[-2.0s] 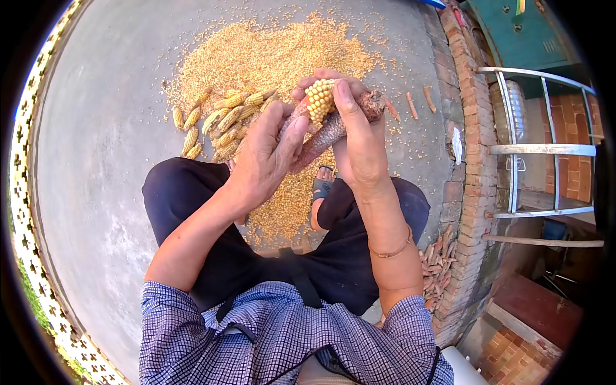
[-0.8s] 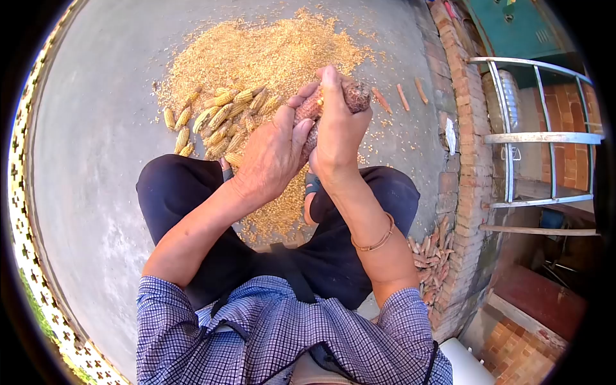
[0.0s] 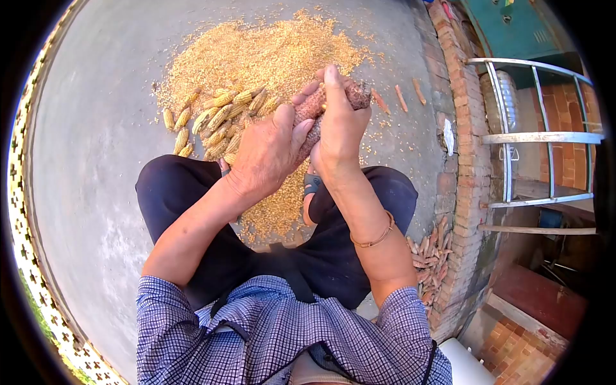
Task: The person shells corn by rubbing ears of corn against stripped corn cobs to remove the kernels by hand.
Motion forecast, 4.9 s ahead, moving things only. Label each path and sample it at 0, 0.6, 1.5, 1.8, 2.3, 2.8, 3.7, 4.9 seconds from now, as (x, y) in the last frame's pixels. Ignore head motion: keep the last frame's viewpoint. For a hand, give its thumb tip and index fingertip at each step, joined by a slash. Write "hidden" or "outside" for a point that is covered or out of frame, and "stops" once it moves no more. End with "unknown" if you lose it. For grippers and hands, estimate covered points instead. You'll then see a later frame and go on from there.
dark red stripped corn cob: (337, 114) (323, 111) (341, 112) (343, 117) (333, 115) (343, 108) (334, 112) (332, 120)
mostly shelled pinkish corn ear: (310, 106) (298, 97) (312, 114) (318, 113) (288, 107) (298, 113) (296, 113) (284, 117)
left hand: (308, 124)/(287, 123) (291, 102)/(296, 121) (312, 126)/(293, 133) (315, 121)/(302, 131) (266, 88)/(294, 124) (286, 99)/(303, 131) (302, 115)/(303, 126) (282, 95)/(298, 127)
right hand: (331, 69)/(316, 76) (335, 63)/(312, 70) (328, 72)/(320, 79) (337, 69)/(324, 81) (330, 72)/(309, 57) (315, 82)/(310, 74) (306, 86)/(304, 82) (309, 97)/(304, 86)

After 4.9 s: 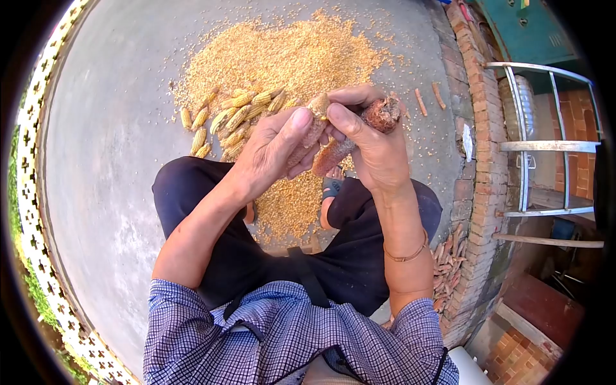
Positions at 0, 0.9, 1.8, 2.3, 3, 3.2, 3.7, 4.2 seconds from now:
dark red stripped corn cob: (358, 135) (356, 136) (360, 133) (362, 131) (310, 161) (304, 167) stops
mostly shelled pinkish corn ear: (308, 129) (305, 131) (309, 125) (290, 127) (264, 116) stops
left hand: (305, 107)/(321, 138) (293, 97)/(315, 144) (300, 97)/(317, 128) (271, 86)/(321, 105) (239, 69)/(293, 74) (241, 73)/(299, 76) (243, 73)/(295, 64) (244, 71)/(293, 63)
right hand: (334, 109)/(329, 96) (326, 110)/(324, 99) (335, 107)/(333, 102) (331, 99)/(327, 89) (270, 170)/(278, 156) (261, 176)/(266, 163) (258, 177)/(268, 162) (256, 175)/(271, 154)

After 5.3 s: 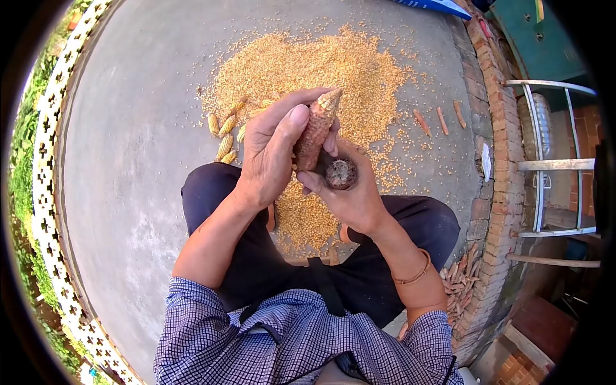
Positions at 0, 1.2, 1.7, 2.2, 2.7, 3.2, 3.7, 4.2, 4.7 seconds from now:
dark red stripped corn cob: (340, 174) hidden (475, 154) (385, 156) (379, 155) (380, 145) (386, 136) (372, 141) (373, 138)
plump yellow corn ear: hidden (280, 172) (280, 172) (280, 172) (280, 172) (269, 133) (271, 68) (288, 80) (310, 97)
left hand: (302, 107)/(331, 91) (305, 109)/(313, 90) (228, 87)/(245, 73) (266, 174)/(266, 173) (280, 170)/(280, 163) (268, 142)/(266, 139) (246, 57)/(289, 58) (271, 77)/(299, 60) (305, 108)/(295, 78)
right hand: (300, 178)/(304, 159) (457, 302)/(463, 304) (451, 136)/(471, 120) (385, 162)/(379, 127) (369, 152)/(370, 121) (371, 144)/(373, 113) (376, 136)/(388, 112) (356, 108)/(347, 97) (346, 116)/(349, 91)

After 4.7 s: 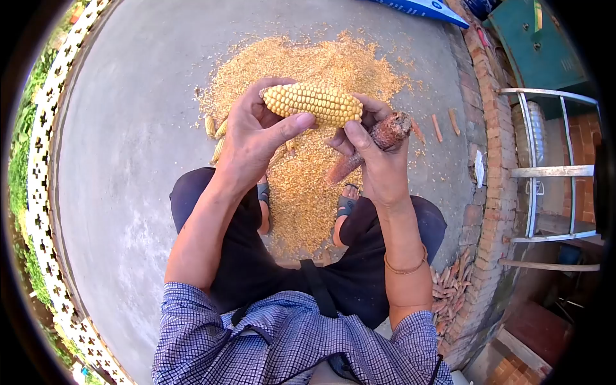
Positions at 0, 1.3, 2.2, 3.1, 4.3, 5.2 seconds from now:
dark red stripped corn cob: (372, 144) (394, 144) (374, 132) (367, 136) (379, 150) (373, 149)
plump yellow corn ear: (313, 104) (324, 142) (333, 156) (329, 160) (325, 144) (339, 152)
left hand: (308, 114)/(298, 84) (334, 155)/(344, 138) (336, 176)/(332, 141) (328, 175)/(333, 145) (344, 165)/(341, 144) (341, 171)/(340, 139)
right hand: (346, 123)/(349, 98) (374, 115)/(375, 98) (344, 116)/(350, 133) (339, 122)/(347, 141) (379, 104)/(362, 109) (364, 109)/(354, 114)

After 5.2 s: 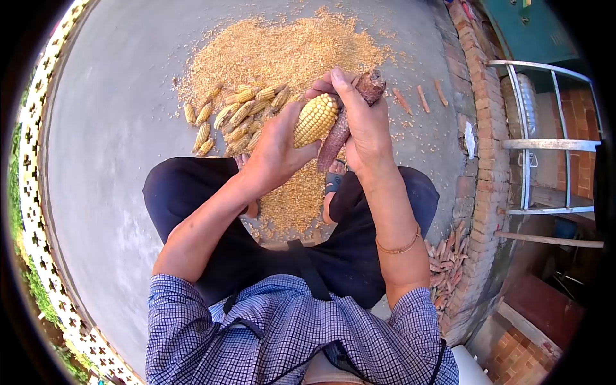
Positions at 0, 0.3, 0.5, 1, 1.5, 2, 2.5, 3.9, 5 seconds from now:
dark red stripped corn cob: (350, 116) (352, 111) (355, 117) (350, 111) (360, 116) (363, 116) (355, 117) (341, 117) (372, 100)
plump yellow corn ear: (314, 121) (314, 119) (326, 127) (317, 115) (326, 115) (329, 120) (324, 111) (316, 110) (329, 121)
left hand: (318, 142)/(315, 108) (309, 141)/(308, 104) (305, 141)/(309, 112) (312, 100)/(318, 95) (323, 103)/(329, 102) (334, 120)/(331, 99) (334, 119)/(318, 101) (305, 89)/(318, 85) (320, 94)/(338, 90)
right hand: (337, 73)/(326, 80) (328, 82)/(319, 92) (342, 79)/(337, 90) (334, 74)/(328, 81) (357, 67)/(340, 74) (346, 74)/(338, 80) (345, 73)/(333, 83) (333, 70)/(320, 77) (353, 66)/(342, 82)

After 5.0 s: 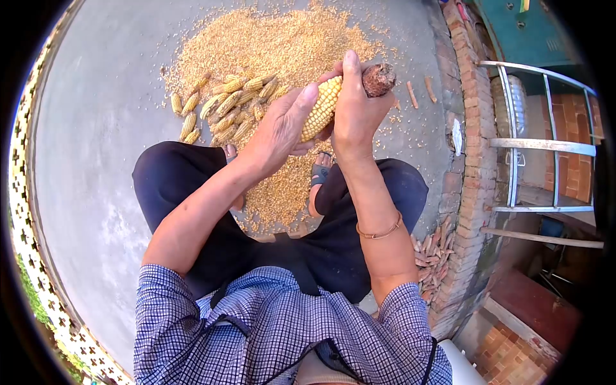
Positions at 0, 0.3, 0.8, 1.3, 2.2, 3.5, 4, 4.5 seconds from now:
dark red stripped corn cob: (366, 89) (345, 101) (365, 88) (360, 91) (359, 100) stops
plump yellow corn ear: (321, 108) (308, 99) (323, 109) (319, 101) (324, 104) (307, 101) (309, 101) (304, 104)
left hand: (314, 79)/(331, 78) (298, 75)/(322, 81) (314, 85)/(331, 88) (316, 100)/(310, 96) (313, 79)/(336, 97) (311, 97)/(319, 99) (308, 83)/(323, 101) (298, 74)/(326, 106)
right hand: (348, 53)/(336, 69) (343, 54)/(320, 59) (347, 57)/(335, 64) (343, 56)/(326, 67) (362, 52)/(343, 60) (332, 73)/(329, 67) (335, 70)/(330, 69) (325, 73)/(328, 72)

